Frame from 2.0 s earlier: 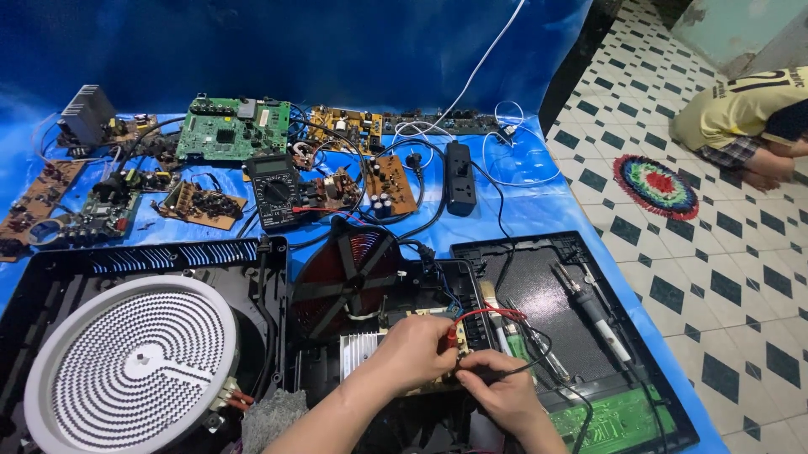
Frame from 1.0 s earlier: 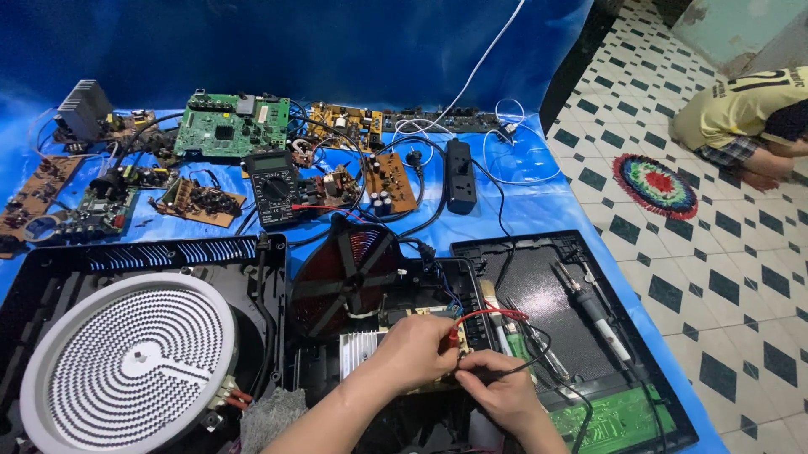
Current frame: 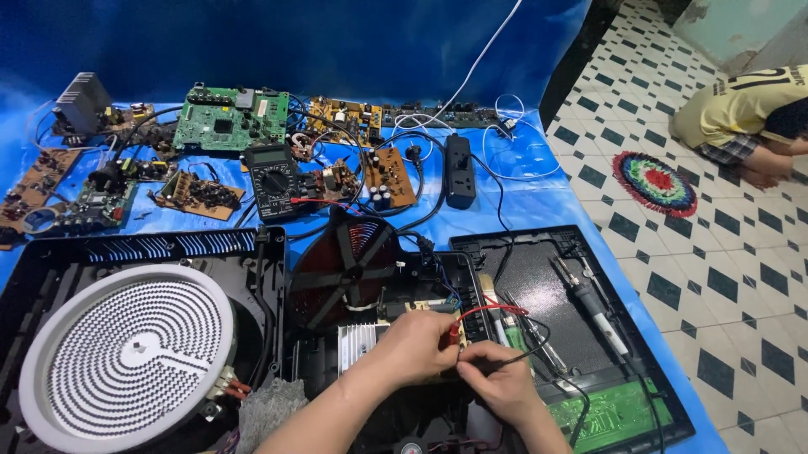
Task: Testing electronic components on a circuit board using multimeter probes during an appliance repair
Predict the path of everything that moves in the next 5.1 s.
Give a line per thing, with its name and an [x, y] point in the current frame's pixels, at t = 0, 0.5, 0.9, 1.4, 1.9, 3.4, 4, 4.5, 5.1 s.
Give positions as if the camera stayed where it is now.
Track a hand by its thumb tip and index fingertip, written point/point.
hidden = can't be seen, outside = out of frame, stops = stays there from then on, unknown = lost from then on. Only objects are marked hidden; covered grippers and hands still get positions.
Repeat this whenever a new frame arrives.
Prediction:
red multimeter probe: [453, 332] [453, 330] [453, 330] [456, 328] [448, 316] [447, 324] stops
left hand: [451, 347]/[441, 352] [453, 343]/[446, 348] [452, 344]/[444, 348] [458, 343]/[452, 344] [452, 329]/[442, 332] [450, 342]/[436, 340] [450, 344]/[436, 337] [445, 338]/[434, 332] [450, 337]/[439, 333]

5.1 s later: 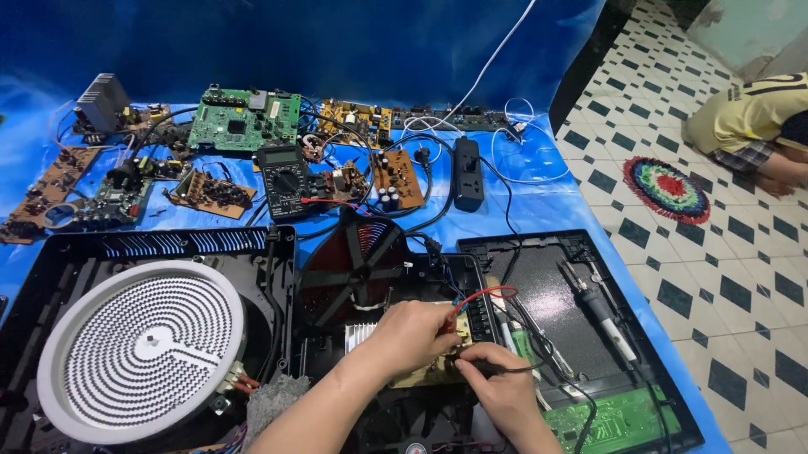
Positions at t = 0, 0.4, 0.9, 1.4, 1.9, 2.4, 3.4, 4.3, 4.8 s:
right hand: [459, 362]/[459, 362] [456, 363]/[458, 364] [458, 364]/[459, 365] [461, 365]/[462, 365] [461, 364]/[461, 364] [461, 363]/[460, 365] [475, 355]/[473, 356] stops

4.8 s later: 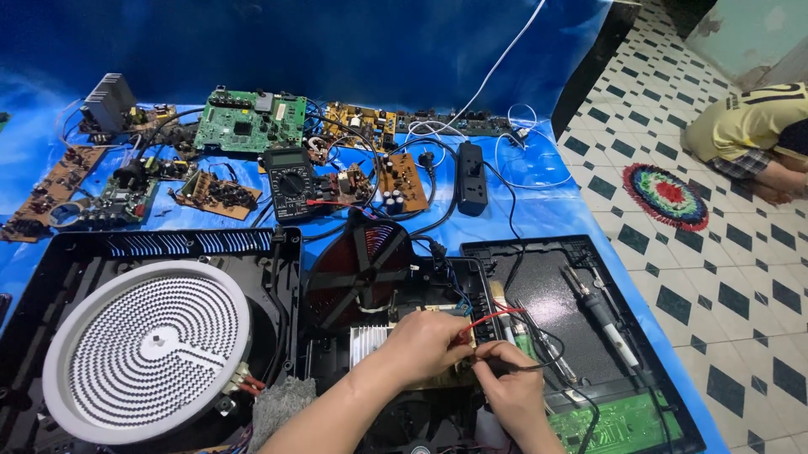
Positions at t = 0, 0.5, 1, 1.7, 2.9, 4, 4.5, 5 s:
red multimeter probe: [460, 335] [460, 336] [461, 336] [460, 334] [457, 332] [457, 331] [456, 327] [453, 319]

